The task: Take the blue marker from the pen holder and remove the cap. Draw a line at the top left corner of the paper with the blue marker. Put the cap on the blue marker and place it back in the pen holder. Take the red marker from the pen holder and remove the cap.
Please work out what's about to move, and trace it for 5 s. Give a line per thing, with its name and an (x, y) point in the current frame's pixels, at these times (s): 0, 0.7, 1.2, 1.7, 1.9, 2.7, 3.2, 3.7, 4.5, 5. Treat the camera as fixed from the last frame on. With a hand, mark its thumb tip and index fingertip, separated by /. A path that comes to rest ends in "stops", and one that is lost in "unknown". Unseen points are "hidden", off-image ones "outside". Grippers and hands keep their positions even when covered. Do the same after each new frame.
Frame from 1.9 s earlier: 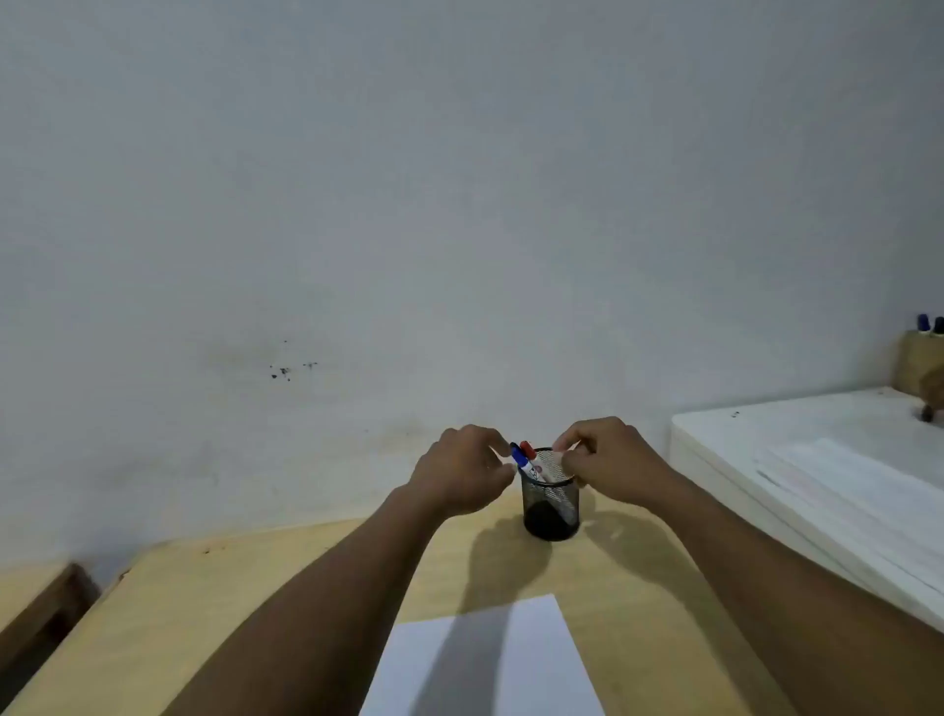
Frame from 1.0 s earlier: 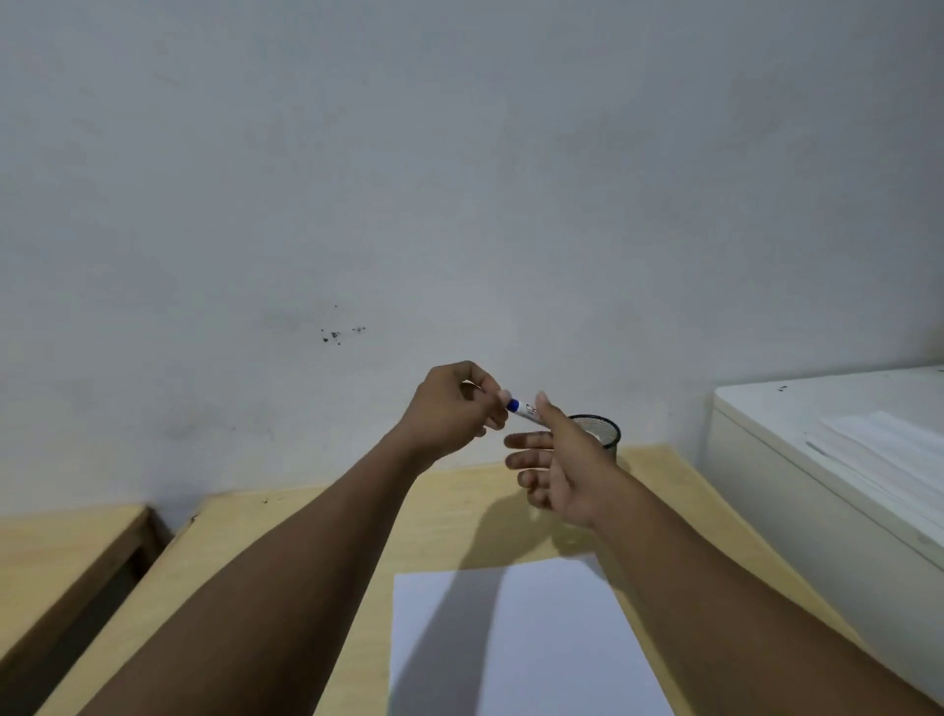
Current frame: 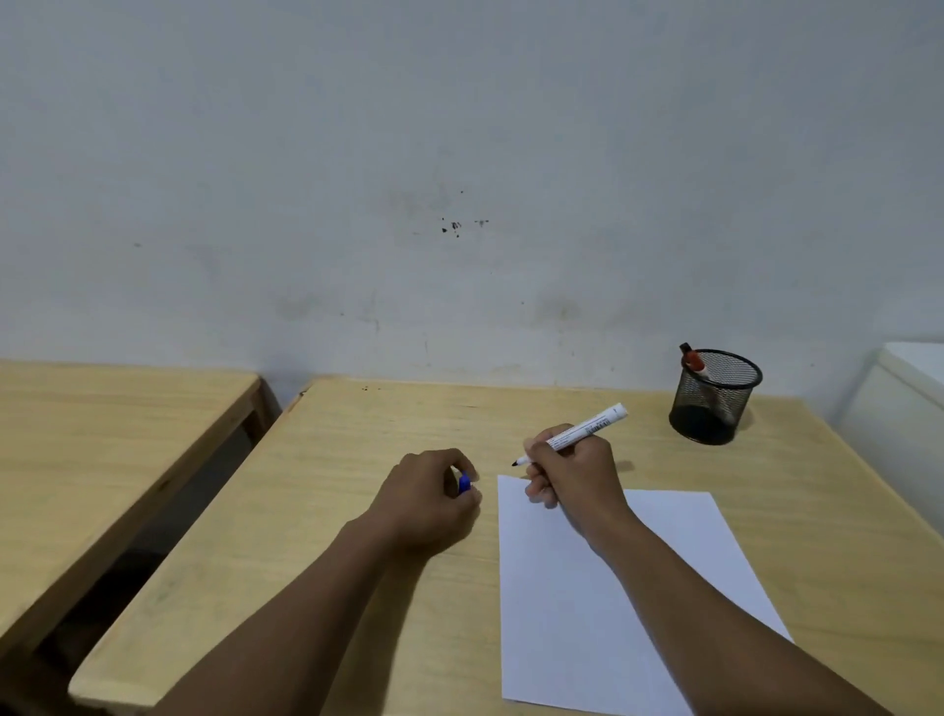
blue whiteboard marker: (571, 435) (546, 449) (561, 443) (632, 395) (648, 376) (671, 345) (717, 370) (708, 386) stops
blue marker cap: (463, 483) (465, 488) (466, 485) (480, 408) (531, 378) (619, 336) (701, 345) (692, 361) stops
red whiteboard marker: (711, 388) (711, 388) (711, 388) (711, 388) (711, 388) hidden hidden (696, 364) (541, 352) (572, 429)
red marker cap: (693, 362) (693, 362) (693, 362) (693, 362) (693, 362) hidden hidden (683, 346) (482, 361) hidden
left hand: (477, 491)/(475, 483) (515, 521)/(497, 466) (515, 520)/(494, 467) (489, 416)/(486, 414) (544, 384)/(541, 383) (639, 342)/(626, 345) (721, 352)/(710, 343) (698, 349)/(692, 349) (471, 358)/(465, 388) (443, 488)/(419, 507)
right hand: (529, 446)/(534, 451) (511, 467)/(515, 468) (526, 454)/(525, 464) (588, 388)/(580, 390) (605, 366)/(596, 377) (696, 330)/(673, 369) (731, 377)/(734, 386) (706, 388)/(703, 397) (530, 331)/(524, 350) (545, 422)/(541, 428)

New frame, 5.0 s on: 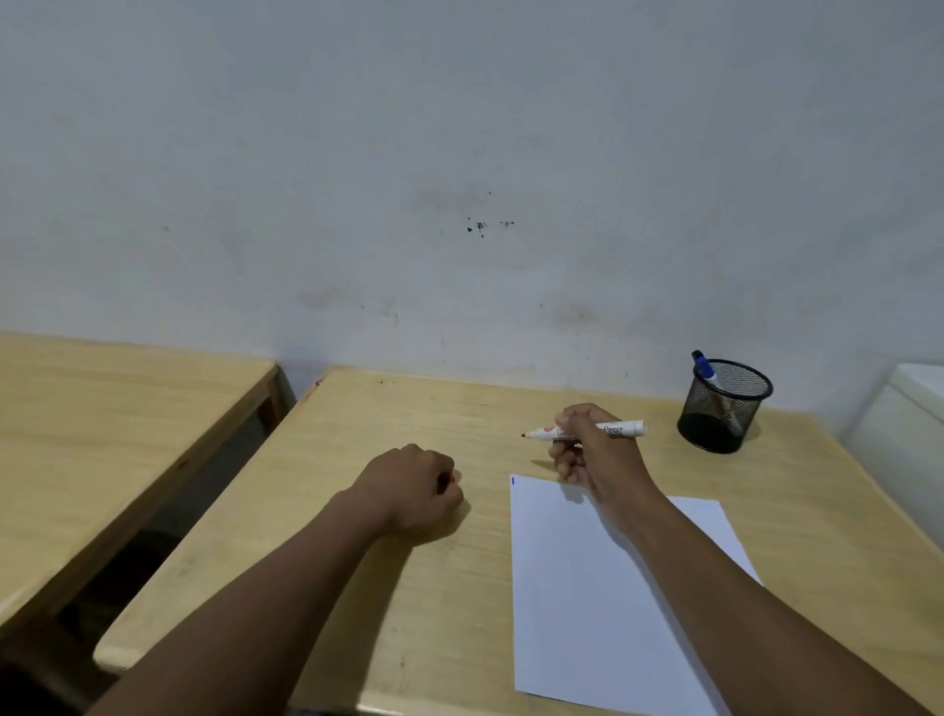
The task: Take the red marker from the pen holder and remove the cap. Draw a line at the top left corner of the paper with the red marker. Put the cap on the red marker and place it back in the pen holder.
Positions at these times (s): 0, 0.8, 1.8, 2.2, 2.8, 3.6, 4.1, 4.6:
red whiteboard marker: (586, 431) (575, 460) (607, 434) (626, 421) (655, 405) (678, 351) (739, 371) (728, 390)
red marker cap: hidden hidden (451, 481) (514, 418) (583, 398) (622, 336) hidden hidden
left hand: (458, 482)/(433, 499) (524, 525)/(488, 441) (463, 492)/(461, 474) (521, 430)/(510, 427) (583, 399)/(579, 405) (635, 335)/(623, 345) (712, 345)/(698, 348) (735, 374)/(722, 351)
right hand: (561, 423)/(557, 428) (527, 470)/(538, 478) (564, 428)/(566, 426) (602, 415)/(592, 419) (626, 391)/(618, 402) (688, 424)/(691, 416) (738, 412)/(737, 408) (740, 416)/(742, 410)

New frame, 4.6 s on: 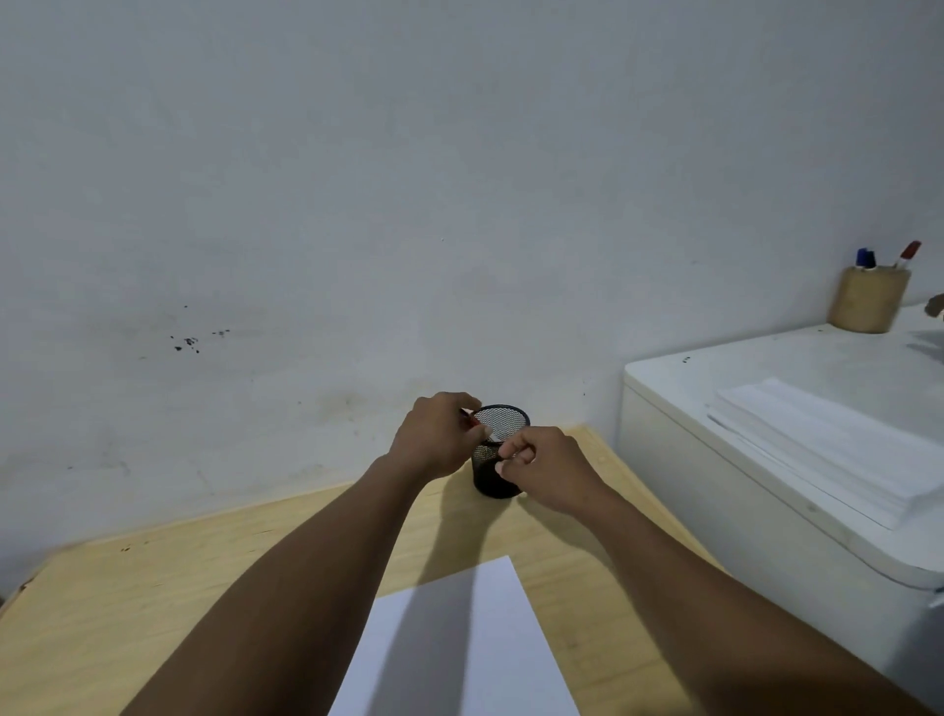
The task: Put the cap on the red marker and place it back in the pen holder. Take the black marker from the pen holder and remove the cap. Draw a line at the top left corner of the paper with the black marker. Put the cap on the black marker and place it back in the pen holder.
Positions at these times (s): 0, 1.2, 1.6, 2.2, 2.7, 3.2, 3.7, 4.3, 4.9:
black whiteboard marker: hidden hidden (452, 416) (336, 475) (370, 500) (347, 562) (341, 566) (372, 503) (401, 477)
black marker cap: (458, 413) (458, 413) (440, 402) (266, 501) (209, 629) (246, 641) (248, 641) (247, 556) (326, 498)
left hand: (487, 425)/(478, 403) (435, 410)/(458, 390) (428, 395)/(433, 397) (250, 504)/(262, 514) (228, 645)/(229, 642) (296, 662)/(268, 617) (299, 661)/(269, 613) (248, 572)/(247, 569) (334, 494)/(322, 502)
right hand: (501, 466)/(501, 459) (488, 426)/(477, 433) (482, 429)/(468, 435) (297, 467)/(292, 499) (323, 525)/(330, 537) (300, 594)/(314, 600) (292, 606)/(309, 612) (344, 511)/(332, 521) (363, 473)/(359, 492)

